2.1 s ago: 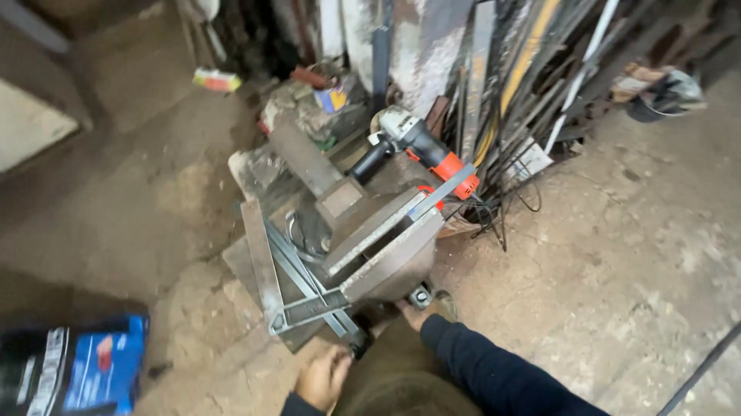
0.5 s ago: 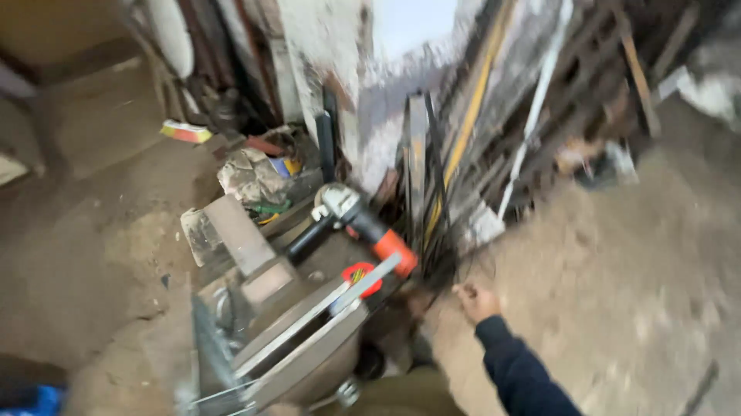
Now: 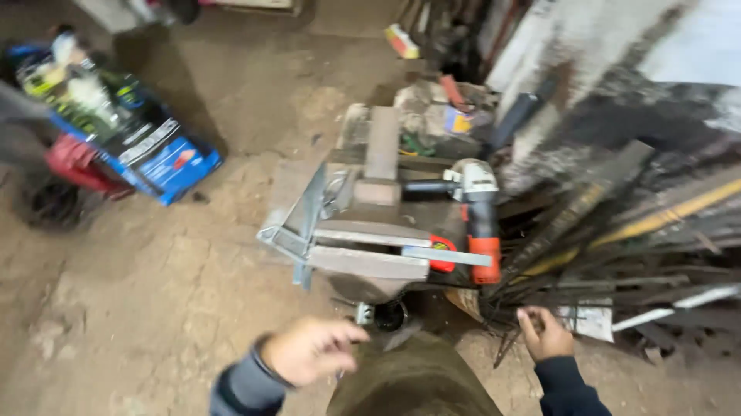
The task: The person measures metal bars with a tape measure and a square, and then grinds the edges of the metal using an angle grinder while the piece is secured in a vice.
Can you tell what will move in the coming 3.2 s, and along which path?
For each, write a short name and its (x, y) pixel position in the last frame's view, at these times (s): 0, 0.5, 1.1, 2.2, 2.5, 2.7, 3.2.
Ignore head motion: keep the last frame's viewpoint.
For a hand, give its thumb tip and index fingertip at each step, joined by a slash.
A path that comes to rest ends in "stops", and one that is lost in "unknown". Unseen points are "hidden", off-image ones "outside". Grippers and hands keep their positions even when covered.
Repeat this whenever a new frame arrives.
red tape measure: (440, 253) (440, 253) (440, 253) (354, 330) (321, 226) (331, 209) (329, 222)
clear safety glasses: (336, 192) (351, 177) (294, 221) (277, 342) (270, 339) (257, 331) (274, 303)
left hand: (353, 360)/(363, 335) (339, 184)/(324, 172) (285, 227)/(276, 197) (268, 324)/(276, 313) (255, 319)/(264, 310) (239, 319)/(245, 300) (257, 299)/(255, 272)
right hand: (522, 313)/(530, 309) (489, 333)/(495, 327) (382, 319)/(392, 304) (350, 353)/(358, 301) (314, 244)/(335, 207) (332, 224)/(340, 196) (281, 322)/(284, 294)

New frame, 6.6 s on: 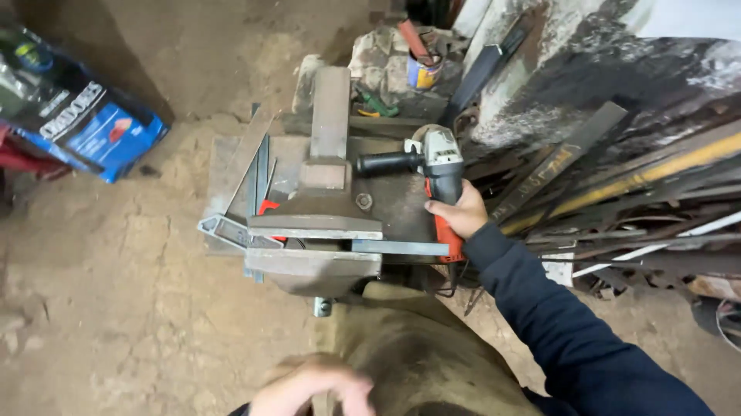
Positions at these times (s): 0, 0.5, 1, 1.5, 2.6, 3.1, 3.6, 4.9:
orange and black angle grinder: (446, 188) (509, 328) outside (426, 387) (427, 357) stops
short flat metal bar piece: (426, 248) (426, 248) (426, 248) (426, 248) (426, 248) (426, 248) (426, 248) (430, 280)
right hand: (429, 204)/(441, 185) (522, 338)/(510, 302) outside outside outside outside outside (444, 278)/(453, 285)

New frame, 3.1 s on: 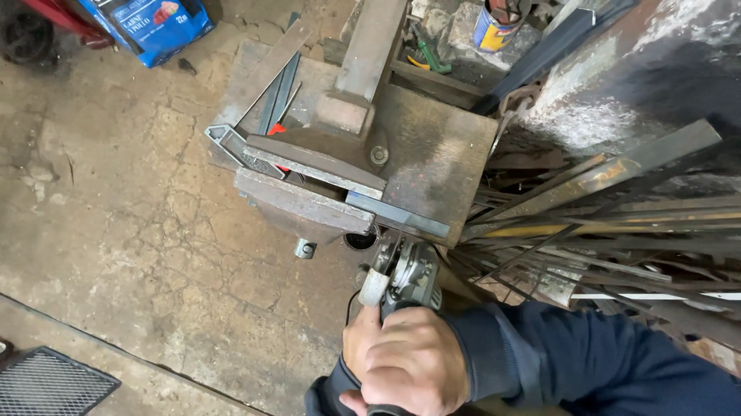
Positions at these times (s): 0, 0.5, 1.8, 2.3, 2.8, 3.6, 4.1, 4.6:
right hand: (353, 406)/(394, 390) (350, 400)/(390, 386) (446, 238)/(454, 249) stops

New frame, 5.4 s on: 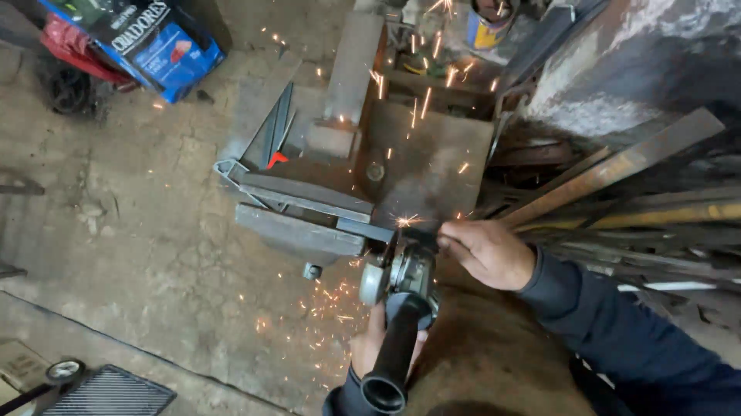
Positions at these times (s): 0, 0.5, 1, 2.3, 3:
orange and black angle grinder: (404, 303) (417, 351) (416, 384) (389, 339) (389, 325)
short flat metal bar piece: (421, 237) (466, 291) (473, 342) (434, 234) (434, 234)
left hand: (422, 334)/(410, 305) (413, 373)/(396, 319) (411, 411)/(401, 346) (388, 359)/(375, 327) (389, 357)/(380, 321)
right hand: (444, 243)/(448, 241) (485, 272)/(479, 262) (493, 310)/(497, 303) outside (351, 412)/(349, 410)

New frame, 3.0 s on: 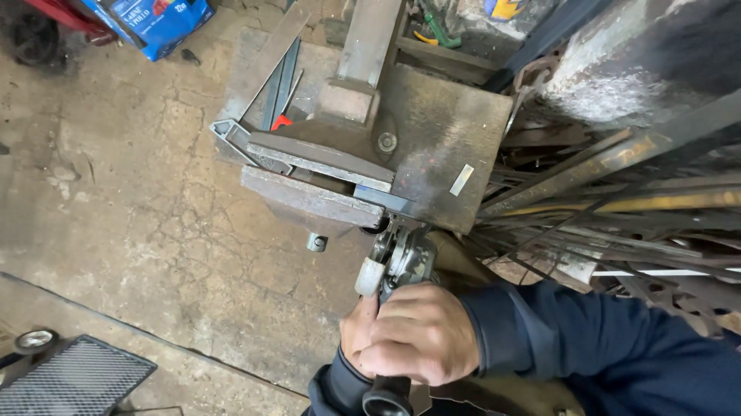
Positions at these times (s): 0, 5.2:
right hand: (369, 363)/(367, 361) (378, 378)/(390, 372)

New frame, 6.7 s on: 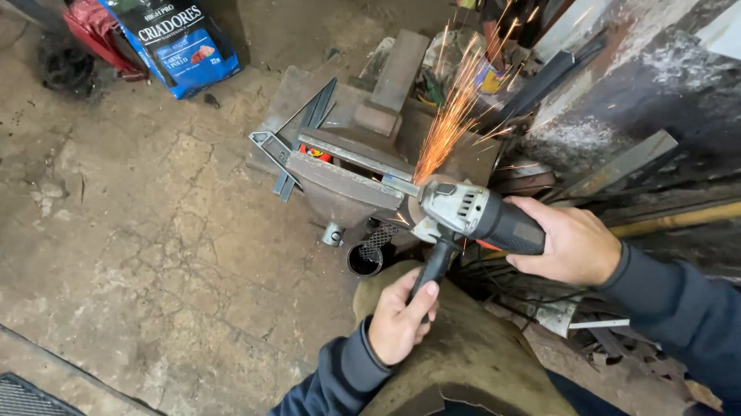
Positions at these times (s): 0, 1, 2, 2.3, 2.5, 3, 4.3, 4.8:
orange and black angle grinder: (492, 220) (434, 248) (524, 253) (533, 242) (536, 228) (491, 182) (464, 169) (464, 169)
short flat metal bar piece: (466, 198) (466, 198) (466, 198) (466, 198) (463, 195) (408, 269) hidden hidden
steel vise handle: (333, 235) (333, 235) (333, 235) (333, 235) (333, 235) (333, 235) (333, 235) (312, 235)
left hand: (432, 290)/(440, 291) (479, 305)/(458, 262) (463, 243)/(451, 245) (471, 204)/(457, 198) (458, 206)/(450, 200) (400, 281)/(396, 277) (398, 171)/(402, 157) (352, 171)/(382, 175)
right hand: (509, 270)/(501, 205) (426, 276)/(419, 263) (505, 279)/(511, 256) (516, 271)/(522, 247) (524, 254)/(525, 232) (471, 192)/(492, 178) (442, 283)/(455, 280) (277, 256)/(286, 259)

